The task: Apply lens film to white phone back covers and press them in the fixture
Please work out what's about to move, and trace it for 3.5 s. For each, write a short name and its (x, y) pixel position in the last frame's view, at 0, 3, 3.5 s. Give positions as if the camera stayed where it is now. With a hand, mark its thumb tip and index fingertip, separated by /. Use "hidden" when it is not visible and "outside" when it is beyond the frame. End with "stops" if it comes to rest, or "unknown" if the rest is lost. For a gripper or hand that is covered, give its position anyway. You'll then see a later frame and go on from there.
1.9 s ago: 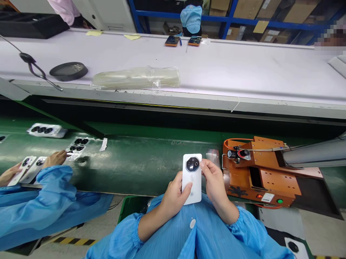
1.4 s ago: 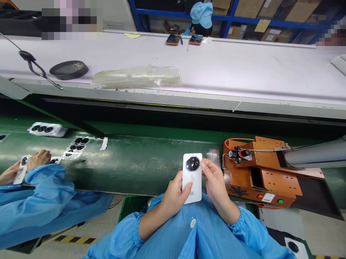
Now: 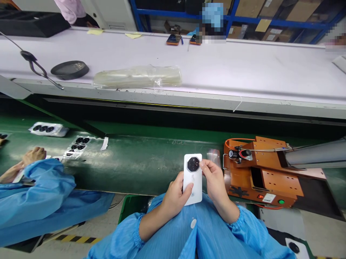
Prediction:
white phone back cover: (193, 179) (254, 180) hidden
left hand: (192, 184)/(192, 178) (218, 197)/(217, 191) (235, 195)/(224, 176)
right hand: (201, 162)/(199, 166) (258, 180)/(258, 180) (282, 206)/(289, 206)

